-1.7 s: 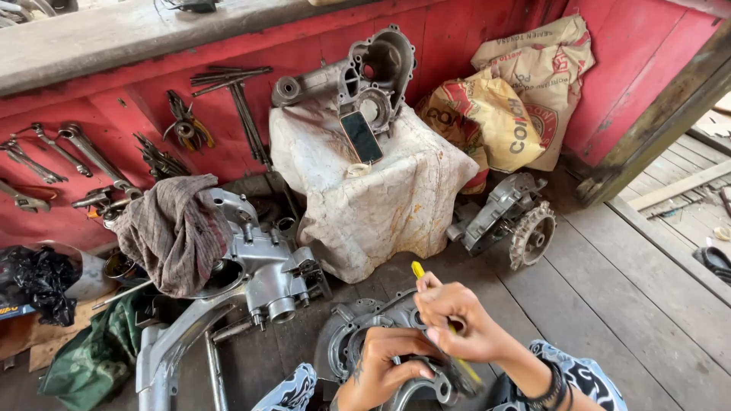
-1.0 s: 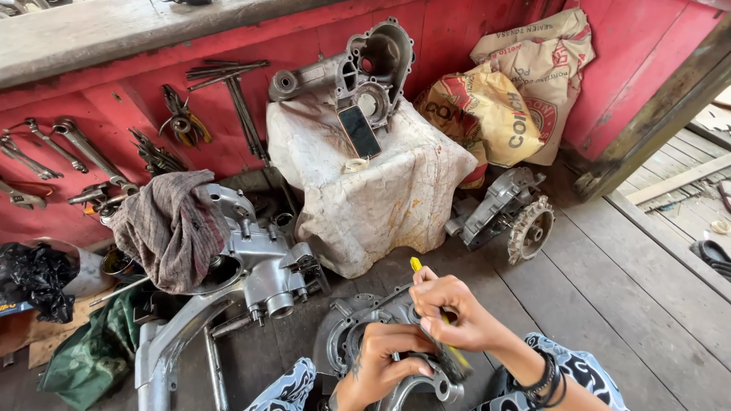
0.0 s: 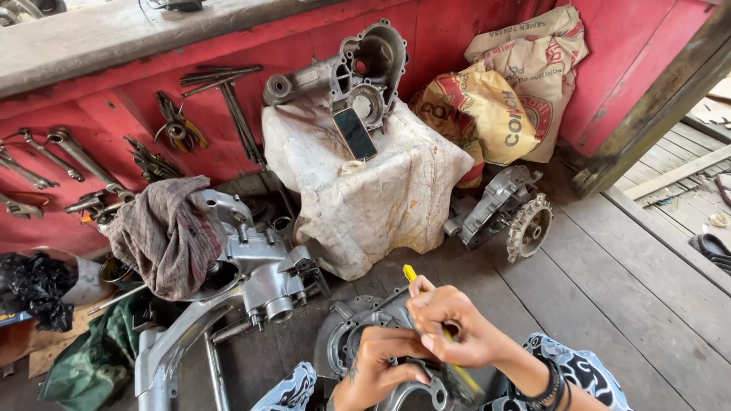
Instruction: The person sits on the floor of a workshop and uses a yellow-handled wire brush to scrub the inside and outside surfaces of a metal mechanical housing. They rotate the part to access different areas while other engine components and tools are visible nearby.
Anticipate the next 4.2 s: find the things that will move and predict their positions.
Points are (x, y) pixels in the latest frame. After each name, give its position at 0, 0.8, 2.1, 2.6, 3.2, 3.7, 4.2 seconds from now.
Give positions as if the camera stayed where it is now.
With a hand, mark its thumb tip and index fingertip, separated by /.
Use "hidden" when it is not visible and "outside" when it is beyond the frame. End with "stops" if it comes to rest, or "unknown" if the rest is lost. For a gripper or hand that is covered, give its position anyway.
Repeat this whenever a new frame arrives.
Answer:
yellow-handled wire brush: (444, 336) (487, 265) (492, 290) (458, 311) (496, 308) (472, 262) (429, 280)
curved metal housing piece: (411, 390) (394, 330) (390, 365) (404, 367) (427, 368) (411, 355) (378, 322)
left hand: (431, 378)/(434, 363) (422, 329)/(400, 301) (380, 307)/(409, 308) (394, 308)/(411, 315) (409, 348)/(417, 298) (393, 317)/(406, 288) (353, 290)/(368, 264)
right hand: (423, 333)/(452, 335) (467, 249)/(494, 275) (444, 311)/(431, 295) (410, 315)/(399, 289) (432, 315)/(427, 289) (444, 283)/(450, 240) (428, 291)/(422, 261)

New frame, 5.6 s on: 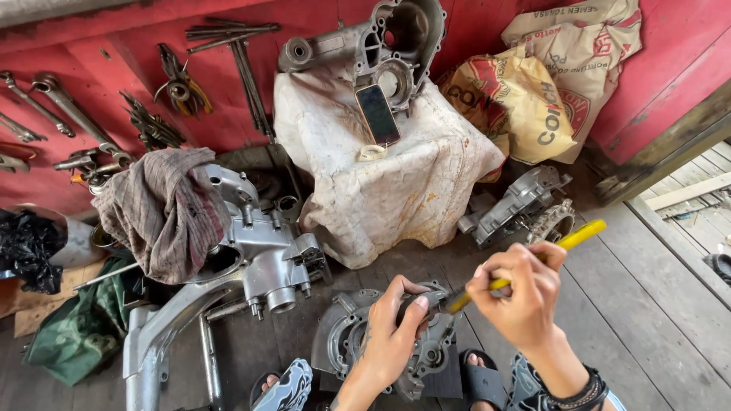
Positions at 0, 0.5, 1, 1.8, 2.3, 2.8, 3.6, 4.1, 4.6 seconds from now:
yellow-handled wire brush: (511, 276) (512, 279) (513, 283) (510, 289) (511, 290) (511, 290) (537, 283) (509, 298) (512, 295)
right hand: (481, 264)/(488, 270) (480, 268)/(485, 276) (476, 273)/(482, 282) (472, 280)/(472, 291) (471, 278)/(474, 290) (472, 280)/(476, 291) (506, 270)/(509, 281) (464, 294)/(472, 301) (471, 290)/(478, 300)

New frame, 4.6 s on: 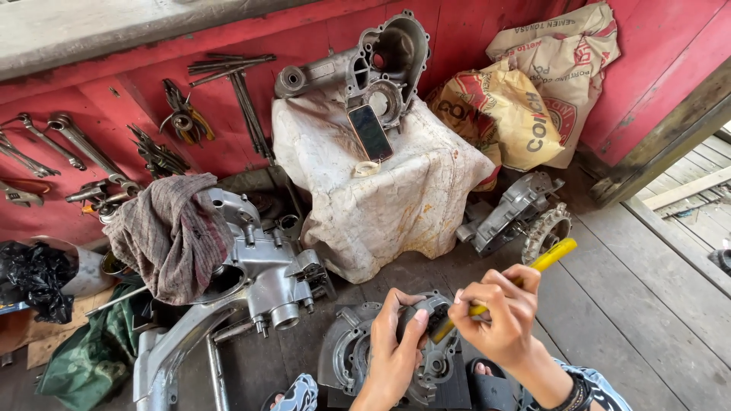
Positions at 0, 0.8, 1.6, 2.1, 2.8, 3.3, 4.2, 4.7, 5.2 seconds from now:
yellow-handled wire brush: (498, 295) (508, 287) (506, 288) (506, 292) (521, 277) (513, 285) stops
right hand: (459, 292)/(467, 301) (468, 282)/(470, 291) (477, 277)/(478, 284) (480, 274)/(489, 278) (508, 252)/(516, 253) (485, 269)/(490, 270) (482, 280)/(481, 283) (487, 273)/(489, 277) (487, 279)/(487, 281)

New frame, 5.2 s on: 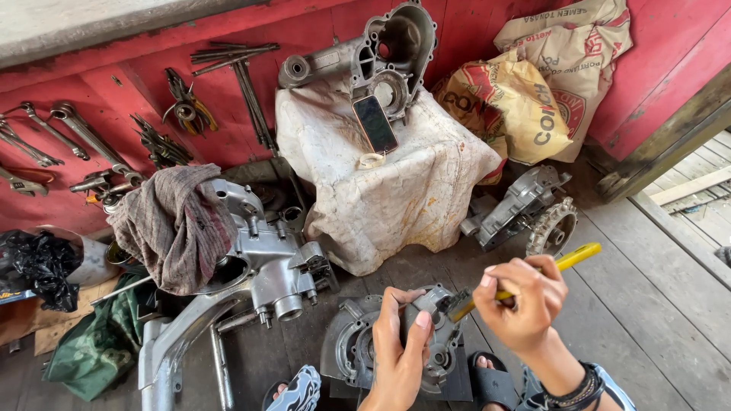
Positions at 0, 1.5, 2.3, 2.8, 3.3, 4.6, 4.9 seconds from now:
yellow-handled wire brush: (520, 285) (511, 291) (503, 298) (512, 291) (516, 285) (548, 264) (534, 259)
curved metal housing piece: (421, 317) (420, 316) (418, 318) (421, 316) (422, 317) (426, 351) (413, 356)
left hand: (424, 310)/(426, 303) (423, 308)/(425, 304) (421, 306)/(423, 304) (426, 308)/(427, 304) (428, 308)/(428, 305) (431, 313)/(438, 318) (419, 303)/(425, 316)
right hand: (493, 274)/(493, 276) (484, 280)/(482, 283) (468, 293)/(468, 297) (477, 280)/(478, 285) (484, 272)/(485, 271) (527, 236)/(532, 237) (552, 236)/(542, 223)

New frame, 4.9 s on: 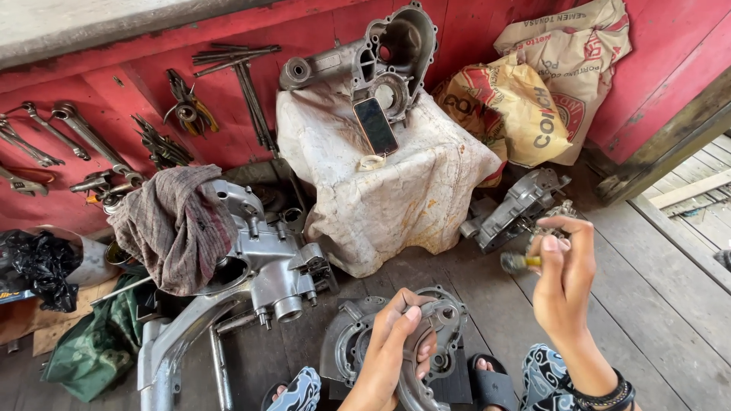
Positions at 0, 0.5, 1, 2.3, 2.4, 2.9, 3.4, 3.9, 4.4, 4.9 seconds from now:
yellow-handled wire brush: (533, 261) (531, 244) (513, 293) (515, 296) (520, 288) (514, 289) (513, 291) (508, 296) (504, 302) (507, 303)
curved metal housing piece: (413, 358) (407, 349) (425, 358) (428, 365) (433, 360) (428, 362) stops
left hand: (419, 305)/(425, 318) (409, 293)/(444, 318) (432, 303)/(462, 369) (436, 300)/(463, 365) (437, 301)/(463, 367) (434, 301)/(459, 367) (434, 302)/(462, 367) (432, 306)/(460, 361) (436, 304)/(451, 368) (437, 304)/(442, 383)
right hand: (552, 238)/(541, 226) (531, 250)/(538, 236) (497, 300)/(504, 297) (485, 307)/(502, 300) (495, 291)/(512, 283) (491, 292)/(502, 282) (490, 298)/(493, 291) (483, 302)/(487, 293) (482, 309)/(481, 302) (485, 309)/(491, 305)

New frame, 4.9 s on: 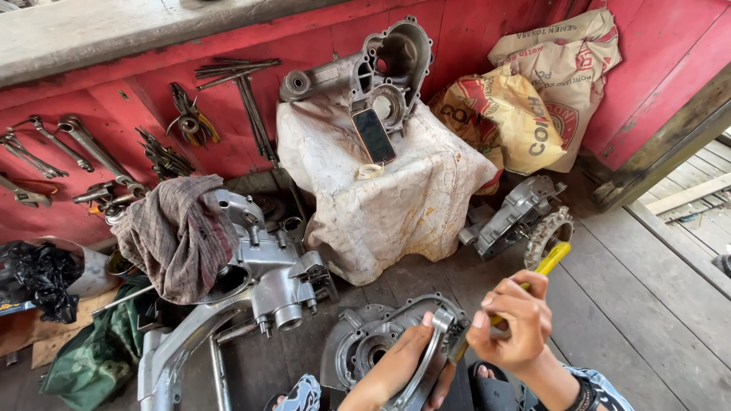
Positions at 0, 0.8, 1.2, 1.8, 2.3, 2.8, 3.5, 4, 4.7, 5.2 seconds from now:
yellow-handled wire brush: (505, 305) (523, 293) (520, 301) (526, 296) (517, 306) (521, 306) (520, 305) (517, 306) (535, 295) (555, 286)
curved metal housing piece: (427, 365) (439, 365) (434, 366) (435, 368) (432, 369) (432, 368) (432, 366) (433, 369) (434, 372) (421, 388)
left hand: (436, 307)/(442, 385) (444, 312)/(466, 366) (440, 311)/(461, 373) (439, 311)/(461, 368) (441, 314)/(458, 374) (440, 313)/(456, 381) (439, 309)/(458, 371) (438, 312)/(459, 373) (444, 313)/(465, 378) (451, 326)/(456, 398)
right hand: (483, 311)/(489, 308) (502, 294)/(508, 290) (496, 306)/(504, 304) (508, 294)/(519, 290) (496, 307)/(499, 308) (495, 302)/(504, 305) (492, 307)/(499, 306) (493, 307)/(496, 308) (506, 294)/(517, 295) (552, 272)/(553, 271)

